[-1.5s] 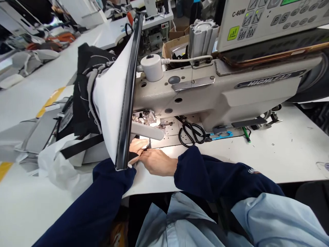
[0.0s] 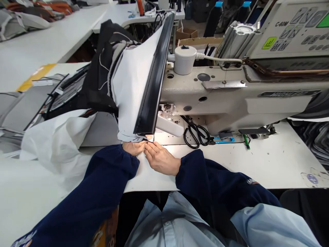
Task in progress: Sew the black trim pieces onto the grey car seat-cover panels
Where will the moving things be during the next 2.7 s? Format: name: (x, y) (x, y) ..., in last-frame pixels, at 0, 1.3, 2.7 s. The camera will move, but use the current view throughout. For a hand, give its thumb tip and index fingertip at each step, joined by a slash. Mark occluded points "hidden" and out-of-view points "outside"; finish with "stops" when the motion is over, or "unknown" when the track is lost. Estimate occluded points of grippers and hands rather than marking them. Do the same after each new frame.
grey and black car seat cover: (105, 93) (105, 92) (88, 103)
left hand: (144, 140)/(150, 139) (145, 133)/(150, 135) (147, 129)/(147, 126)
right hand: (148, 156)/(144, 150) (152, 133)/(149, 137) (153, 144)/(153, 144)

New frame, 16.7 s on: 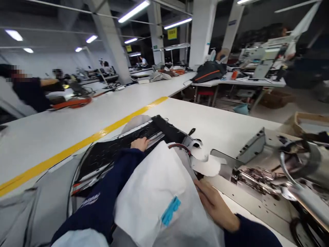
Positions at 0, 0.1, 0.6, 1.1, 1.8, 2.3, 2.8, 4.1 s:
grey and black car seat cover: (141, 158) (141, 163) (132, 166) (159, 157) (176, 152) (177, 151) (179, 147) (186, 147)
left hand: (149, 140)/(145, 142) (153, 138)/(149, 139) (223, 188)/(223, 172) (201, 174)/(211, 165) (209, 180)/(217, 179) (209, 178)/(218, 177) (222, 177)/(226, 175) (230, 183)/(231, 185)
right hand: (199, 191)/(189, 181) (201, 200)/(189, 187) (200, 190)/(187, 185) (215, 205)/(207, 196) (212, 199)/(209, 198) (213, 197)/(209, 197) (226, 192)/(220, 189) (233, 197)/(229, 200)

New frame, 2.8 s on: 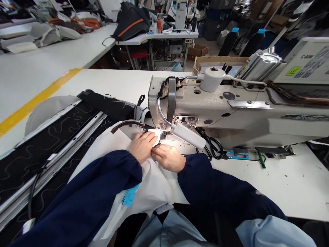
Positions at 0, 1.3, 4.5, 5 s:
grey and black car seat cover: (85, 141) (96, 135) (96, 128) (101, 128)
left hand: (152, 143)/(157, 139) (158, 144)/(161, 145) (154, 151)/(162, 152) (159, 135)/(158, 137)
right hand: (153, 155)/(152, 154) (160, 155)/(161, 158) (148, 155)/(146, 148) (155, 155)/(155, 150)

